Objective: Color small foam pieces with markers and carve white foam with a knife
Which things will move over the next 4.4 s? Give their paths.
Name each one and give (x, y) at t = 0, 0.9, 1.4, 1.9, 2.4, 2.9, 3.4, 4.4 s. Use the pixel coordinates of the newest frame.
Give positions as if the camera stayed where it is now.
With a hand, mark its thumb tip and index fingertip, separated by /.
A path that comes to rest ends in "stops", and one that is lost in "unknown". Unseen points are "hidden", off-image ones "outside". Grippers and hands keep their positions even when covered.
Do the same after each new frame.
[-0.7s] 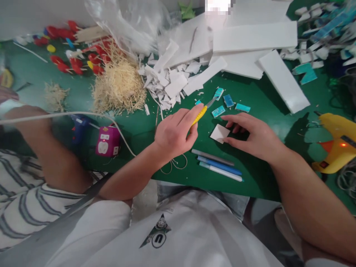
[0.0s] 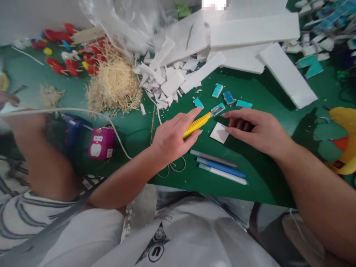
yellow utility knife: (197, 125) (202, 134) (204, 138) (207, 136) (212, 135) (211, 135) (212, 135) (209, 136)
left hand: (195, 128)/(200, 110) (197, 137)/(203, 131) (200, 141)/(204, 134) (200, 141)/(205, 134) (203, 143)/(208, 135) (205, 142)/(208, 134) (204, 142)/(208, 134) (198, 142)/(205, 136)
right hand: (225, 129)/(219, 120) (224, 137)/(217, 126) (224, 134)/(218, 125) (222, 135)/(215, 126) (221, 135)/(215, 125) stops

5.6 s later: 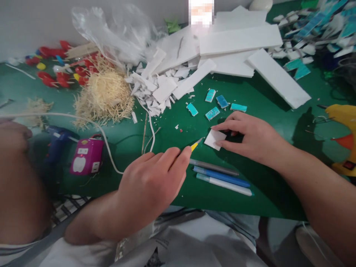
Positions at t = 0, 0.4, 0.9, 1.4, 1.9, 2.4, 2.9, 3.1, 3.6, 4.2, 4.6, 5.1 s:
small white foam piece: (215, 139) (211, 134) stops
yellow utility knife: (192, 148) (192, 139) (202, 146) (205, 145) (206, 145) (206, 144) (207, 145) (207, 144) (208, 144) (208, 144) (205, 145) (201, 150)
left hand: (184, 157)/(189, 152) (183, 150)/(188, 141) (192, 156)/(199, 147) (195, 154)/(201, 146) (195, 154)/(203, 147) (195, 154)/(203, 146) (195, 155)/(204, 147) (195, 154)/(204, 147) (194, 154)/(205, 146) (194, 155)/(204, 147) (193, 156)/(203, 148) (190, 162)/(199, 151)
right hand: (216, 140)/(209, 131) (223, 138)/(208, 124) (219, 139)/(210, 128) stops

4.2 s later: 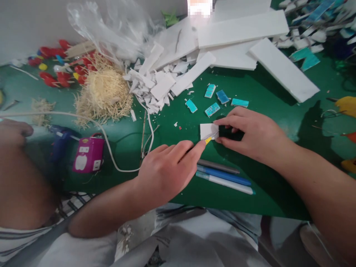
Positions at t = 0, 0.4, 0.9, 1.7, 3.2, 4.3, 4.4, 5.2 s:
yellow utility knife: (206, 142) (204, 143) (200, 148) (195, 152) (190, 133) (201, 134) stops
left hand: (192, 153)/(203, 145) (191, 154)/(202, 146) (188, 160)/(198, 149) (182, 168)/(192, 154) (180, 142)/(191, 131) (190, 144)/(197, 133) stops
right hand: (218, 136)/(211, 127) (219, 136)/(211, 128) (218, 137)/(211, 128) (218, 136)/(212, 128) (217, 137)/(211, 109) stops

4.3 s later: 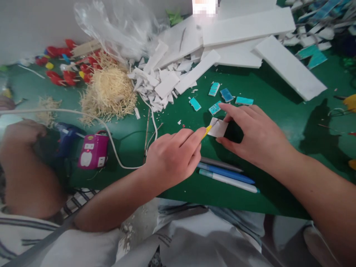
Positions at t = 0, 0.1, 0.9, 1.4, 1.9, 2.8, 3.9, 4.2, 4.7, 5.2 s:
small white foam piece: (217, 128) (218, 128) (218, 128) (218, 127) (217, 128) (216, 128) (216, 129) (216, 132) (217, 139) (216, 139)
yellow utility knife: (206, 131) (206, 131) (208, 131) (210, 128) (211, 129) (205, 134) (188, 140) (187, 127) (189, 137) (189, 137)
left hand: (194, 141)/(201, 130) (194, 140)/(201, 130) (194, 141)/(203, 129) (193, 143)/(206, 129) (193, 144)/(204, 130) (189, 147)/(201, 135) (175, 146)/(187, 131) (173, 138)/(182, 121) (210, 135)/(209, 133) (221, 136)/(210, 137)
right hand: (220, 134)/(216, 107) (220, 134)/(216, 107) (219, 133)/(215, 109) (220, 133)/(219, 127) (220, 132)/(221, 128) (220, 132)/(221, 130) (221, 134)/(218, 126) (222, 134)/(215, 126) (217, 142)/(209, 123) (214, 140)/(210, 121)

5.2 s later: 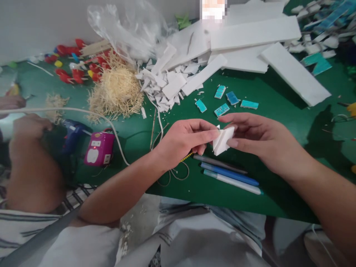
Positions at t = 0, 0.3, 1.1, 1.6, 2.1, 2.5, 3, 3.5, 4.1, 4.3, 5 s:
small white foam piece: (224, 140) (225, 140) (227, 143) (233, 153) (236, 159) (221, 125) (231, 145) (231, 150) (230, 148) (230, 146) (232, 144)
left hand: (229, 137)/(217, 138) (224, 138)/(219, 135) (226, 151)/(214, 153) (247, 168)/(216, 160) (247, 173)/(219, 167) (235, 133)/(207, 136) (228, 147)/(215, 147) (225, 149)/(215, 156) (224, 146)/(218, 154) (223, 147)/(220, 152) (222, 149)/(219, 154)
right hand: (221, 141)/(218, 122) (222, 141)/(219, 121) (217, 147)/(226, 144) (231, 147)/(233, 151) (236, 153)/(233, 157) (231, 142)/(227, 113) (219, 141)/(230, 157) (217, 143)/(234, 160) (216, 142)/(231, 158) (217, 142)/(230, 155) (225, 145)/(225, 149)

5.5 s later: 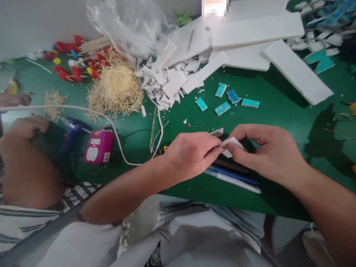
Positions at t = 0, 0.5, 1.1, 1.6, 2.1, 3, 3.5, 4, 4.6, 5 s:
small white foam piece: (232, 146) (231, 138) (234, 141) (235, 143) (233, 148) (234, 148) (232, 139) (231, 140) (233, 143) (233, 142)
left hand: (222, 145)/(215, 152) (217, 142)/(218, 144) (219, 145)/(217, 150) (221, 147)/(217, 154) (221, 153)/(213, 158) (223, 152)/(217, 158) (219, 143)/(220, 144) (220, 143)/(223, 143) stops
right hand: (224, 144)/(232, 152) (225, 142)/(224, 146) (225, 144)/(225, 150) (220, 148)/(228, 153) (220, 152)/(228, 158) (212, 153)/(237, 160) (214, 141)/(228, 147) (213, 143)/(228, 149) (215, 146)/(229, 154) (214, 146)/(229, 152)

